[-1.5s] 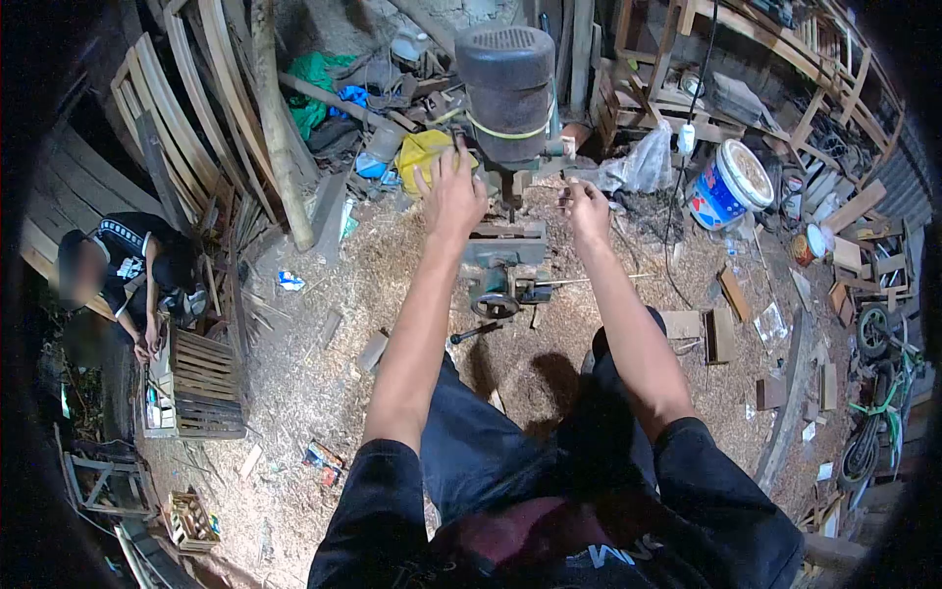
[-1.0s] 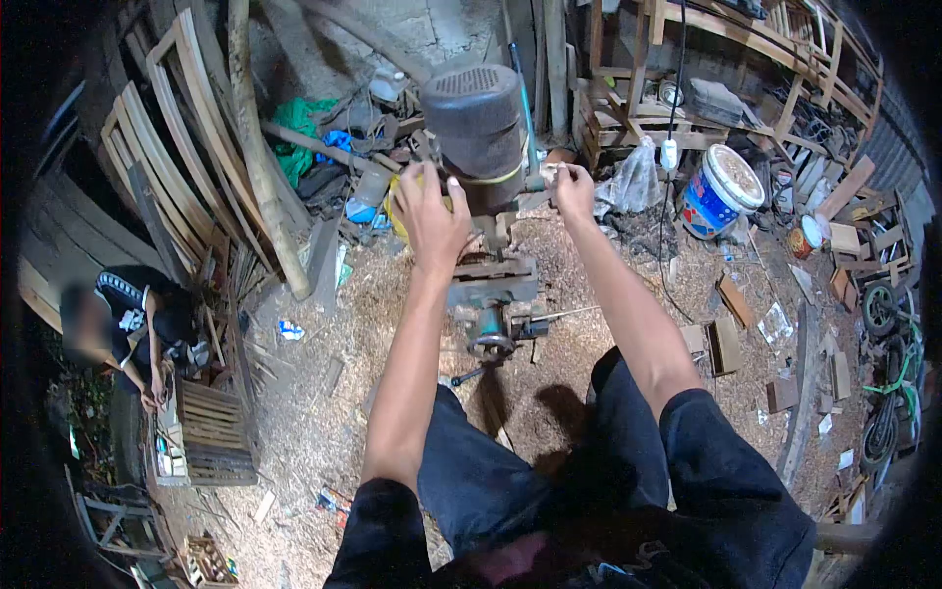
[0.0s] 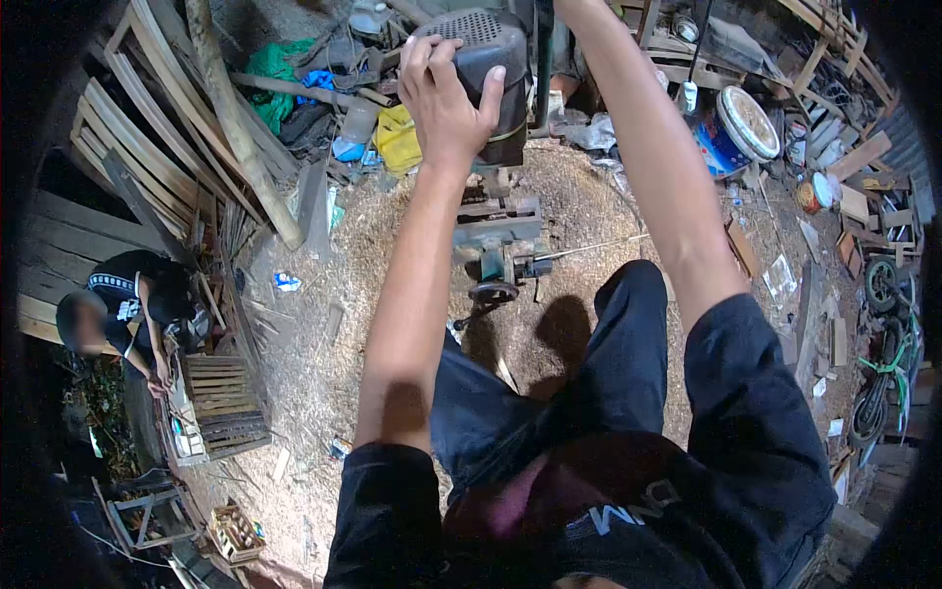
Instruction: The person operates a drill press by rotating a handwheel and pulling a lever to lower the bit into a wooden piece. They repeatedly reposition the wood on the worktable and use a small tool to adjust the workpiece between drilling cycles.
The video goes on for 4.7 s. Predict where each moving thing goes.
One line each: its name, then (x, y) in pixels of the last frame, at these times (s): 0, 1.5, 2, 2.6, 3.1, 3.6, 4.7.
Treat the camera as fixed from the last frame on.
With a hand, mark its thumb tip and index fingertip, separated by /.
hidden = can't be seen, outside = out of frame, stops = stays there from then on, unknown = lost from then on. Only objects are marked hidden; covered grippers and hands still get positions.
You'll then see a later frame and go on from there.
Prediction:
teal feed lever with black grip: hidden (555, 231) (549, 220) (552, 231) (551, 85) stops

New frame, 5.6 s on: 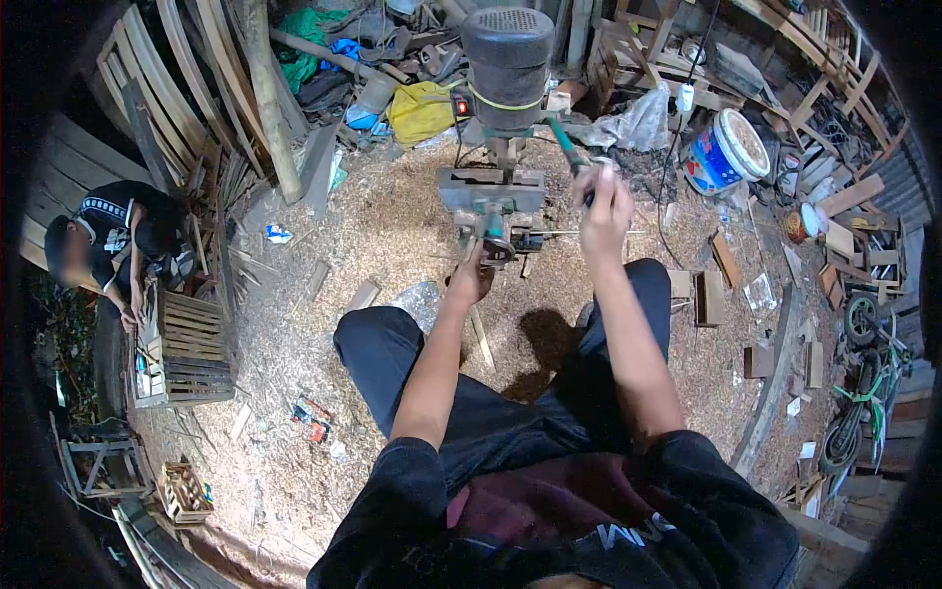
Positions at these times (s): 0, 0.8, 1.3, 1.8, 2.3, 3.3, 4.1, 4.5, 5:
teal feed lever with black grip: (570, 152) (553, 191) (549, 201) (557, 168) (568, 56) (579, 90) (560, 125) (557, 172) (549, 194)
black lever with ball knob: (452, 280) (452, 280) (452, 280) (452, 280) (471, 276) (475, 273) (462, 278) stops
left hand: (489, 271)/(477, 238) (494, 257)/(484, 232) (491, 246)/(487, 228) (483, 251)/(479, 232) (458, 277)/(442, 277) (466, 266)/(462, 271) (498, 252)/(480, 228) stops
right hand: (605, 162)/(577, 179) (548, 249)/(565, 231) (539, 254)/(551, 242) (562, 217)/(565, 201) (587, 49)/(594, 42) (618, 52)/(579, 66) (540, 129)/(574, 143) (555, 243)/(571, 222) (539, 261)/(557, 246)

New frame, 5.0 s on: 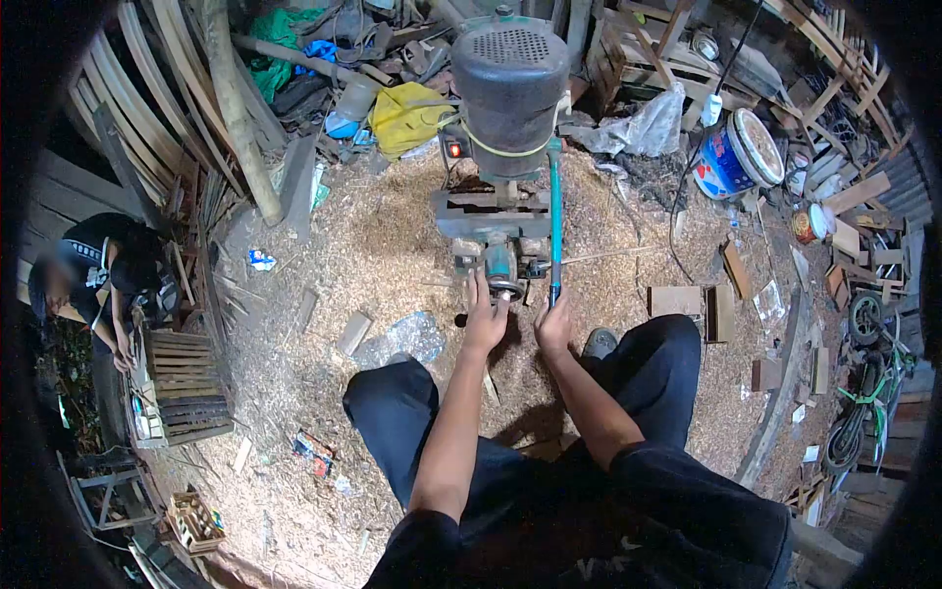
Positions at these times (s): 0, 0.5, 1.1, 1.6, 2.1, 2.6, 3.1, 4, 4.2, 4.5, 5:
teal feed lever with black grip: (556, 221) (562, 231) (584, 59) stops
round metal handwheel: (500, 292) (501, 289) (499, 291) (495, 292) (487, 292) (478, 294) (478, 293) (478, 291) (485, 291) (495, 290) (499, 290)
left hand: (505, 299)/(478, 271) (504, 308)/(478, 269) (472, 335)/(465, 318) (461, 324)/(456, 320) (444, 324)/(441, 325) (454, 330)/(452, 329) (464, 335)/(453, 329) (453, 316)/(456, 320) (446, 316)/(444, 320) (468, 311)/(463, 313) (463, 281)/(464, 288)
right hand: (547, 302)/(566, 284) (556, 307)/(573, 286) (583, 132)/(589, 111) (516, 300)/(517, 290) (512, 291)/(518, 283) (493, 295)/(496, 280) (491, 294)/(495, 287) (500, 293)/(506, 290) (508, 294)/(512, 289) (518, 299)/(522, 294) (529, 288)/(534, 286)

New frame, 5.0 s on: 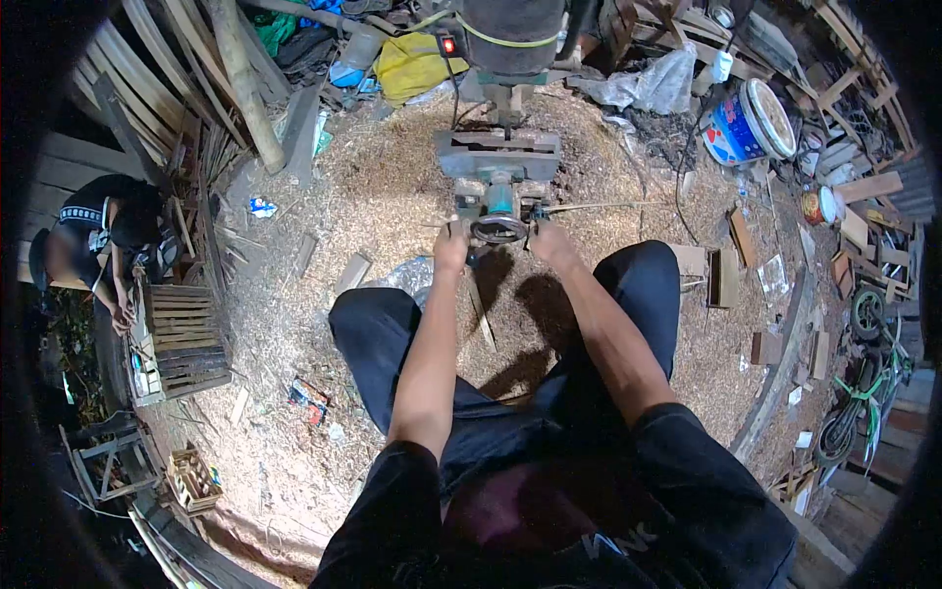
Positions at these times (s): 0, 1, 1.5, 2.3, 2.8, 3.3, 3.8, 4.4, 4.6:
slotted wooden workpiece: (503, 143) (503, 143) (503, 143) (503, 143) (505, 146) (503, 143) (481, 142) stops
left hand: (461, 215)/(463, 224) (471, 178)/(460, 186) (469, 211)/(471, 231) (472, 203)/(467, 213) (513, 206)/(493, 193) (511, 206)/(491, 193) (504, 208)/(488, 196) (507, 205)/(486, 196) (476, 212)/(466, 219)
right hand: (529, 226)/(535, 226) (510, 202)/(528, 201) (501, 207)/(519, 215) (530, 249)/(521, 255) (558, 155)/(568, 160) (548, 153)/(552, 157) (532, 151)/(534, 154) (531, 151)/(532, 155) (541, 173)/(542, 183)

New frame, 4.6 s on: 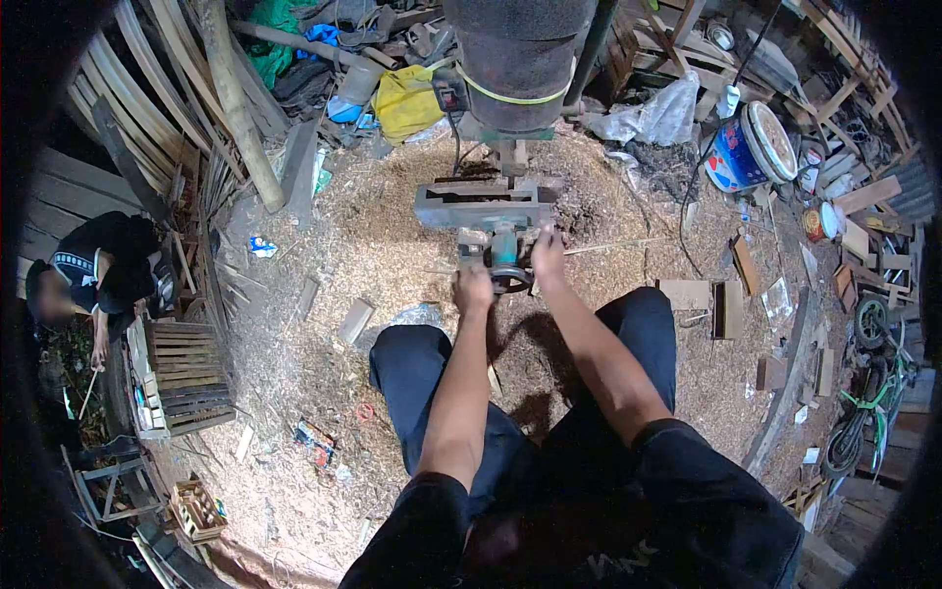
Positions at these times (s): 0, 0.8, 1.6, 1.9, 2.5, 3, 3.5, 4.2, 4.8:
left hand: (480, 263)/(469, 269) (473, 280)/(466, 280) (494, 265)/(486, 245) (510, 260)/(482, 255) (503, 246)/(489, 248) (502, 242)/(486, 258) (494, 237)/(482, 244) (488, 241)/(480, 241) (475, 250)/(473, 244)
right hand: (545, 224)/(547, 231) (594, 221)/(567, 218) (547, 264)/(525, 265) (535, 264)/(522, 274) (522, 268)/(505, 274) (530, 265)/(505, 275) (531, 266)/(514, 266) (530, 262)/(510, 270) (530, 262)/(527, 268)

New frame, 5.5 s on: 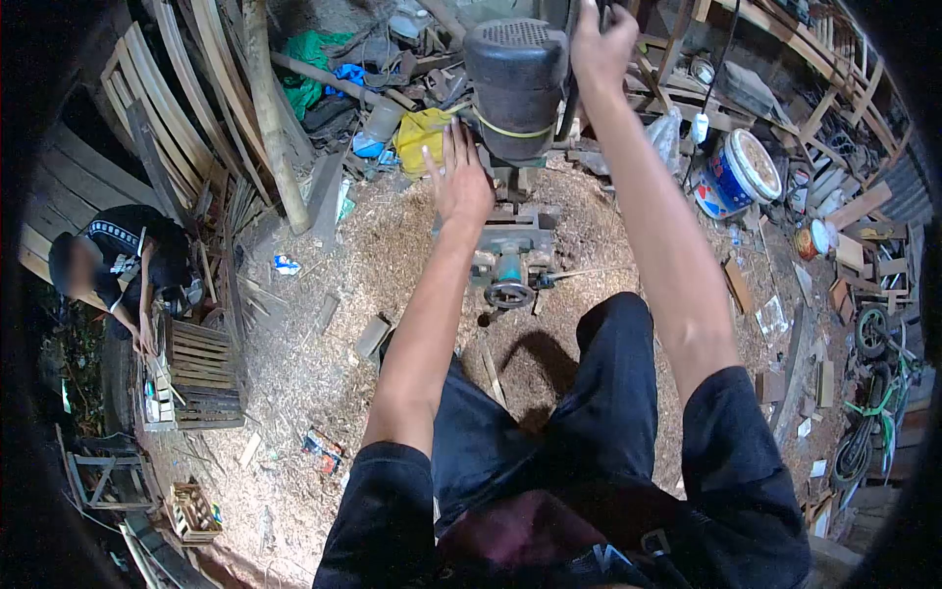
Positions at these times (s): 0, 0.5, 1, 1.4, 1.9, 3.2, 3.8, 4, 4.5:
teal feed lever with black grip: (577, 74) (584, 91) (584, 105) (591, 149) (578, 203) (560, 229) (589, 96) (583, 83) (583, 83)
left hand: (479, 171)/(463, 127) (482, 229)/(458, 193) (527, 153)/(523, 91) (505, 224)/(495, 169) (492, 274)/(480, 236) (500, 303)/(496, 281) (488, 326)/(485, 316) (491, 324)/(488, 319) (471, 316)/(466, 318)
right hand: outside/(601, 4) (615, 13)/(595, 38) (613, 42)/(596, 63) (629, 143)/(603, 162) (590, 248)/(582, 264) (550, 294)/(569, 272) (609, 27)/(612, 25) (568, 139)/(575, 136) (537, 251)/(545, 250)

